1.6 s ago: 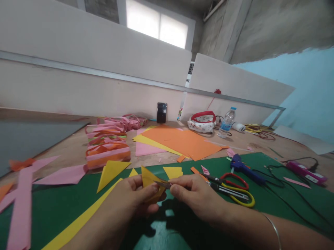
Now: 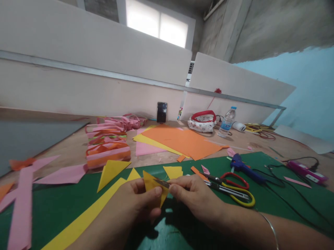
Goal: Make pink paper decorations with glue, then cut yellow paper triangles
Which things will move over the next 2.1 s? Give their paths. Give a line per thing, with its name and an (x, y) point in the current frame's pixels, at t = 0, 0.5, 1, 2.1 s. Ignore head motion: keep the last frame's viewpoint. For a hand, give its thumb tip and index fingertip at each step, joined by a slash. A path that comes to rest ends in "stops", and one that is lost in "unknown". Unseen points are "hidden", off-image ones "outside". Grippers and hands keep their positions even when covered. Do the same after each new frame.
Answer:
folded yellow paper triangle: (155, 188) (157, 195) (158, 195) (160, 197)
left hand: (167, 189)/(166, 188) (170, 193)/(169, 190) (168, 195)/(170, 193) (162, 176)/(158, 185)
right hand: (167, 188)/(163, 204) (167, 191)/(163, 205) (167, 192)/(173, 210) (167, 184)/(168, 202)

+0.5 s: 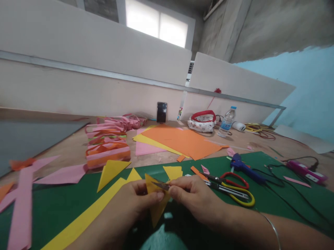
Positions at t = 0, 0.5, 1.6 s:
left hand: (169, 192)/(169, 190) (168, 195)/(170, 193) (162, 176)/(158, 185)
right hand: (167, 191)/(163, 205) (167, 192)/(173, 210) (166, 184)/(168, 202)

